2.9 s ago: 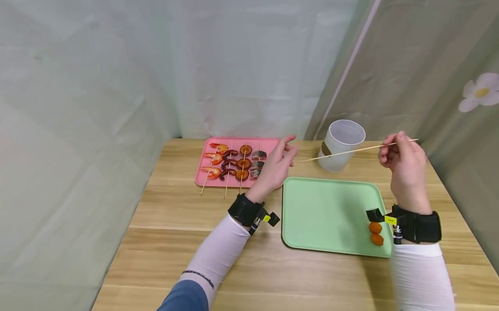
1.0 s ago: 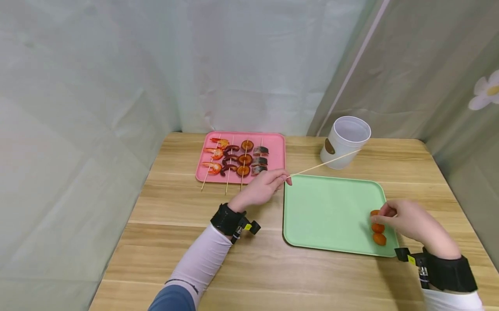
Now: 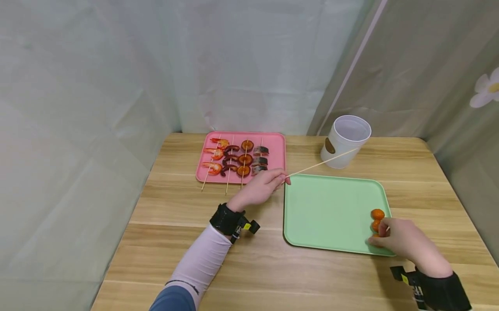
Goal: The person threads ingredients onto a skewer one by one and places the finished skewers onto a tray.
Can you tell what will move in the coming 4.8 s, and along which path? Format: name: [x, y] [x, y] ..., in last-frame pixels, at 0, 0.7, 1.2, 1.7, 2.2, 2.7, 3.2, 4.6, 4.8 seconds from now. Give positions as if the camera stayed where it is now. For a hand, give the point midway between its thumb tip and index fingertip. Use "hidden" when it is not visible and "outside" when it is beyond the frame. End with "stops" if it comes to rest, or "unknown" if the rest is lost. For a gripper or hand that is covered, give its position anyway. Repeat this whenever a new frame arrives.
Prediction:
thin wooden skewer: [324, 162] [310, 149] [314, 162] [317, 165] [317, 167] [317, 167] [318, 167] [334, 165] [332, 162]
orange meatball: [380, 238] [357, 161] [355, 156] [358, 156] [358, 157] [358, 159] [357, 159] [306, 177] [307, 175]
left hand: [279, 180] [266, 171] [268, 175] [268, 178] [270, 179] [270, 178] [271, 178] [286, 185] [287, 183]
right hand: [367, 239] [349, 156] [349, 151] [352, 150] [354, 152] [353, 152] [350, 151] [287, 174] [287, 171]

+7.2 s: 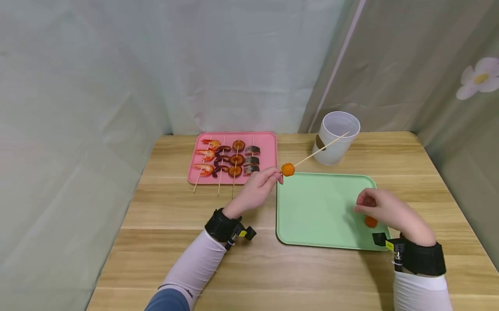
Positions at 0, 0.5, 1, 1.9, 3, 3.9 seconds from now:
orange meatball: [371, 221] [371, 221] [368, 220] [364, 205] [350, 155] [355, 154]
left hand: [273, 179] [270, 177] [269, 176] stops
right hand: [348, 209] [363, 220] [363, 223] [353, 208] [342, 152] [348, 150]

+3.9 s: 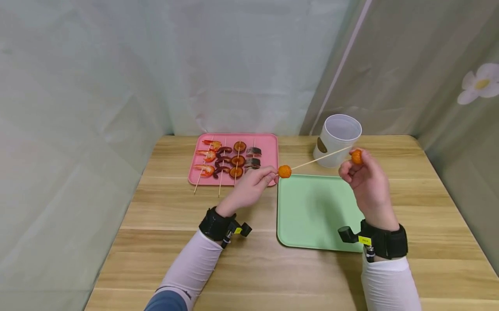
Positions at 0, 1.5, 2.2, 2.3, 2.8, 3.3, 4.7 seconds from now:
thin wooden skewer: [315, 161] [317, 167] [318, 172] [319, 173] [324, 178] [320, 177] [329, 179]
orange meatball: [285, 172] [286, 175] [286, 178] [287, 179] [291, 182] [287, 179] [295, 183]
orange meatball: [356, 157] [355, 157] [353, 164] [352, 165] [340, 175] [336, 174] [316, 179]
left hand: [268, 178] [269, 181] [270, 183] [271, 183] [274, 186] [271, 183] [272, 188]
right hand: [350, 153] [338, 151] [335, 160] [335, 161] [326, 169] [319, 170] [303, 173]

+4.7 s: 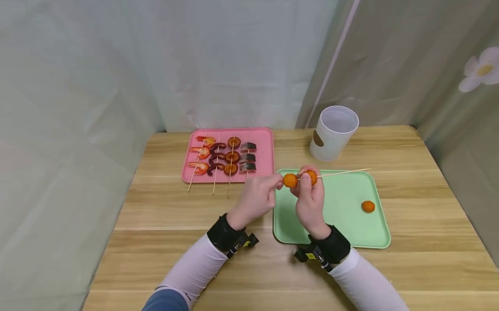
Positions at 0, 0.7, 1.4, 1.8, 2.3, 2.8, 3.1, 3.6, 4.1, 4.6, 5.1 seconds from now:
thin wooden skewer: [325, 175] [326, 170] [320, 162] [314, 159] [315, 158] [316, 160] [316, 160] [317, 163] [327, 176] stops
orange meatball: [290, 181] [291, 177] [287, 173] [283, 171] [283, 170] [283, 172] [284, 172] [285, 173] [291, 182] stops
orange meatball: [310, 177] [310, 173] [304, 167] [300, 163] [299, 163] [300, 165] [301, 165] [302, 167] [310, 179] stops
orange meatball: [368, 206] [368, 206] [368, 206] [368, 206] [368, 206] [368, 206] [370, 207] [366, 194] [379, 178] [372, 175] [372, 175]
right hand: [298, 171] [296, 169] [299, 157] [314, 166] [347, 198] [358, 209] [359, 209] [353, 195] [361, 179] [359, 171] [361, 171]

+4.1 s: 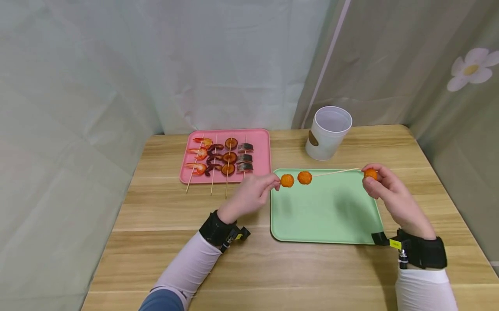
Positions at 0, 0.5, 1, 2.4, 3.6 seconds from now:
thin wooden skewer: [321, 175] [322, 178] [322, 177] [323, 183] [272, 152]
orange meatball: [287, 181] [288, 182] [287, 181] [290, 189] [265, 168]
orange meatball: [305, 177] [305, 180] [304, 179] [308, 186] [270, 155]
orange meatball: [371, 175] [364, 172] [363, 171] [346, 179] [277, 136]
left hand: [270, 186] [271, 187] [271, 187] [274, 194] [256, 179]
right hand: [355, 177] [353, 169] [354, 169] [331, 179] [329, 167]

